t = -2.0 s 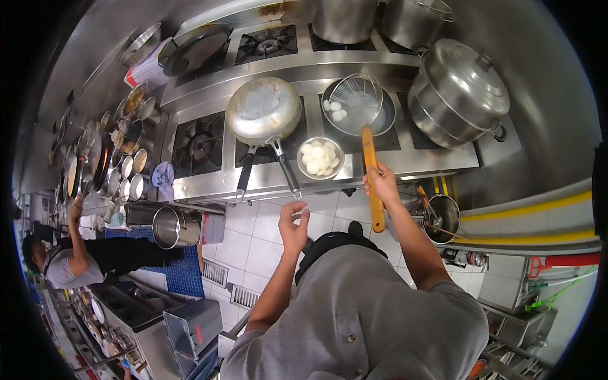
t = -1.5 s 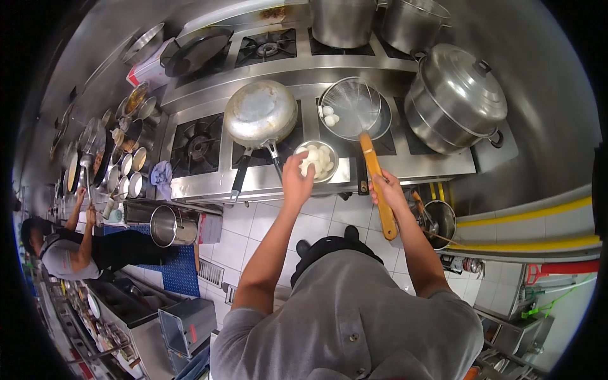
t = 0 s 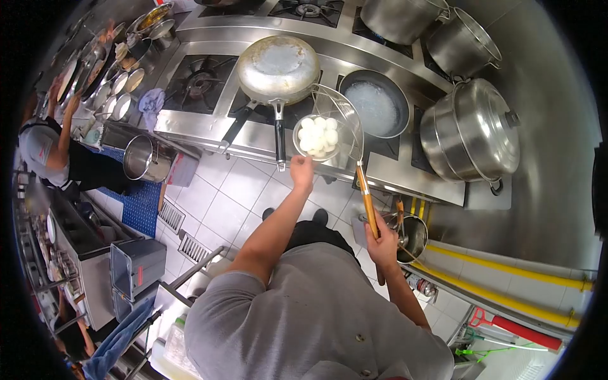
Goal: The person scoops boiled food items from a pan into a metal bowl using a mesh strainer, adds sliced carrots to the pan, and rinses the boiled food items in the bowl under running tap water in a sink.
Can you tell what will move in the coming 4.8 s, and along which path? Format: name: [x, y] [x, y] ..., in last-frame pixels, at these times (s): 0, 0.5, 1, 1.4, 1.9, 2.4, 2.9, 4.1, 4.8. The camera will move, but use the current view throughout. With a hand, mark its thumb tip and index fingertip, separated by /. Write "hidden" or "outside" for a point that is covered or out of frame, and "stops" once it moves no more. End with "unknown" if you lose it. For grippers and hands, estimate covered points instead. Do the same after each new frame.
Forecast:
mesh strainer with wooden handle: [351, 144] [352, 150] [369, 145] [387, 137] [385, 41] [124, 8] outside hidden hidden
left hand: [309, 158]/[306, 159] [312, 155]/[300, 144] [314, 160]/[300, 150] [305, 158]/[294, 153] [235, 233]/[232, 229] [201, 269]/[201, 271] [174, 228]/[177, 232] [193, 219]/[197, 214] [334, 170]/[331, 172]
right hand: [369, 225]/[377, 206] [372, 227]/[380, 207] [386, 226]/[392, 207] [398, 211]/[395, 203] [345, 159]/[342, 150] [141, 56]/[145, 54] outside [201, 214]/[201, 214] [322, 123]/[318, 119]

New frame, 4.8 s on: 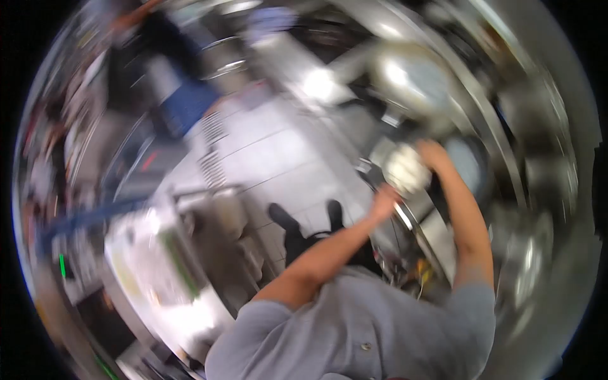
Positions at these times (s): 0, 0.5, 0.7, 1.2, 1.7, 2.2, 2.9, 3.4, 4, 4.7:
metal bowl of white boiled food: [406, 170] [324, 237] [256, 304] [226, 355] stops
small metal carrot bowl: hidden [245, 376] [245, 376] [245, 376] [252, 373] [297, 316] [483, 206] [507, 202] [480, 215] [214, 333]
sliced carrots: hidden [246, 376] [246, 376] [246, 376] [253, 372] [294, 308] [477, 189] [459, 171] stops
left hand: [399, 199]/[395, 199] [307, 255]/[317, 254] [251, 322]/[261, 319] [250, 373]/[252, 368] [265, 378]/[265, 377] [292, 337]/[291, 336] [320, 305]/[321, 298] [266, 327]/[267, 319] [271, 321]/[268, 315] [239, 361]/[241, 357]
right hand: [420, 155]/[419, 148] [345, 211]/[343, 206] [255, 287]/[255, 282] [219, 346]/[217, 344] [263, 352]/[260, 349] [328, 314]/[330, 308] [481, 211]/[483, 211] [503, 208]/[506, 204] [475, 218]/[473, 215] [220, 327]/[223, 325]

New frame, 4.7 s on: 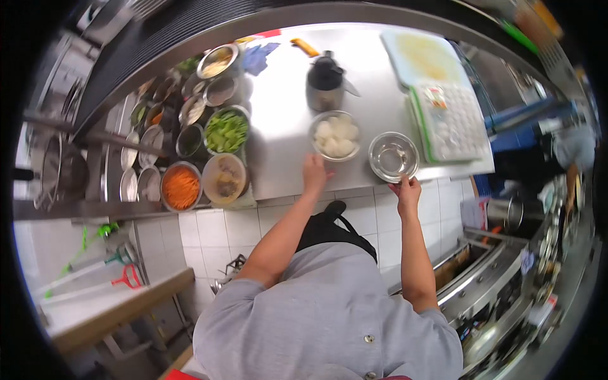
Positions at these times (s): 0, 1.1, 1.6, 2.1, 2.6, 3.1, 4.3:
small metal carrot bowl: [393, 157] [285, 146] stops
left hand: [319, 154]/[323, 159] [307, 150]/[306, 144] [381, 172]/[384, 166] [445, 237]/[447, 233] [460, 274]/[460, 272] [454, 267]/[454, 266] [473, 271]/[473, 270]
right hand: [404, 174]/[401, 176] [340, 169]/[346, 175] [407, 208]/[404, 212] [419, 313]/[418, 305] [427, 361]/[424, 358] [430, 357]/[427, 352] [427, 315]/[424, 314]

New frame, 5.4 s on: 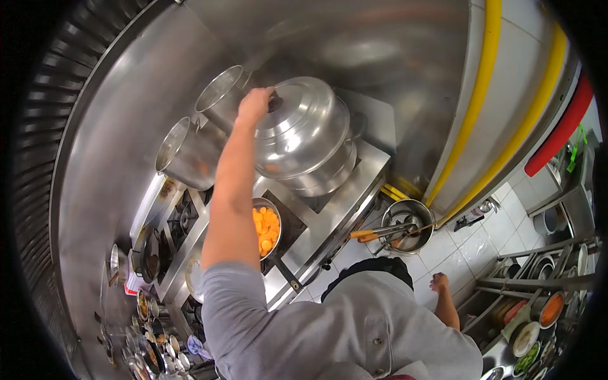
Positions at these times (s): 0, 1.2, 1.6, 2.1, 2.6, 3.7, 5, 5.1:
domed steel steamer lid: [293, 123] [233, 121] [233, 121] [235, 120] [243, 117] [295, 118] [262, 184] [262, 184]
left hand: [269, 99]/[271, 89] [191, 141]/[188, 133] [192, 137]/[190, 130] [191, 139]/[188, 131] [198, 129]/[198, 121] [264, 95]/[266, 85] [251, 357]/[245, 356] [276, 373]/[272, 372]
right hand: [434, 276]/[432, 277] [301, 121]/[295, 112] [299, 116]/[291, 103] [293, 106]/[283, 95] [431, 249]/[434, 243] [436, 268]/[436, 269] [392, 278]/[400, 281] [343, 275]/[348, 279]

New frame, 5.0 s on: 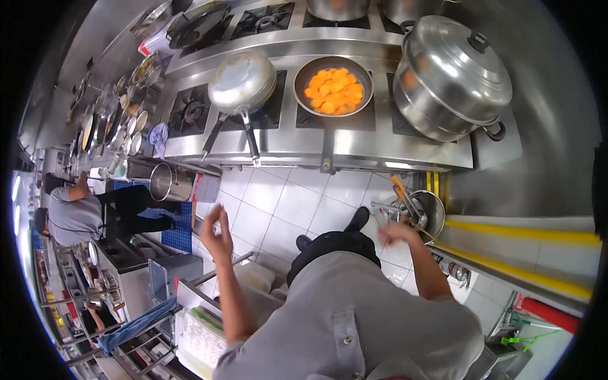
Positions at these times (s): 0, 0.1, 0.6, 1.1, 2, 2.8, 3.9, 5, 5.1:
long blue towel: [136, 326] [136, 326] [136, 326] [122, 334] [98, 312] [141, 338] [120, 364] hidden hidden
left hand: [222, 204]/[217, 197] [224, 236]/[220, 230] [213, 287]/[208, 280] [148, 316]/[152, 328] [134, 292]/[136, 298] [164, 301]/[167, 301] [165, 363]/[168, 363] [206, 373]/[206, 364] [208, 376]/[208, 366]
right hand: [381, 243]/[382, 252] [364, 203]/[359, 209] [331, 156]/[323, 157] [221, 229]/[225, 232] [135, 287]/[131, 291] [148, 297]/[147, 301] [138, 369]/[145, 370] outside outside

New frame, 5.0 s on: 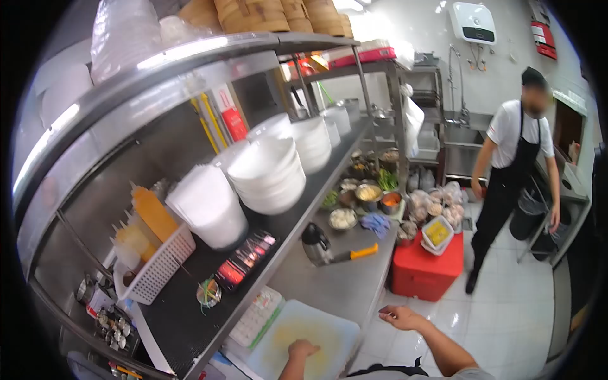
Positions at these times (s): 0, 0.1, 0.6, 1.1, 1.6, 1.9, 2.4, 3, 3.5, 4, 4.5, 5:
stack of bamboo steamer baskets: [252, 15] [252, 15] [252, 15] [253, 17] [270, 14] [274, 12] [309, 96] [354, 229] [340, 285] [333, 283] [336, 275] [336, 275]
knife with orange-yellow handle: [351, 255] [351, 255] [351, 255] [351, 255] [351, 255] [351, 255] [351, 255] [351, 255] [351, 255] [351, 255] [384, 256] [397, 323]
left hand: [322, 348]/[308, 348] [326, 346]/[311, 346] [360, 269]/[350, 254] [364, 78]/[336, 69] [352, 12]/[322, 5] outside [452, 33]/[382, 15] [414, 253]/[377, 248] [383, 291]/[351, 296] [368, 291]/[342, 298] [364, 311]/[348, 319] outside
right hand: [381, 315]/[382, 312] [380, 285]/[379, 279] [305, 37]/[308, 22] [297, 33]/[299, 21] [326, 8]/[305, 9] outside/[313, 2] [429, 48]/[412, 37] [406, 216]/[389, 227] [366, 274]/[367, 284] [359, 260]/[360, 258] [395, 255]/[387, 255] [415, 302]/[411, 304]

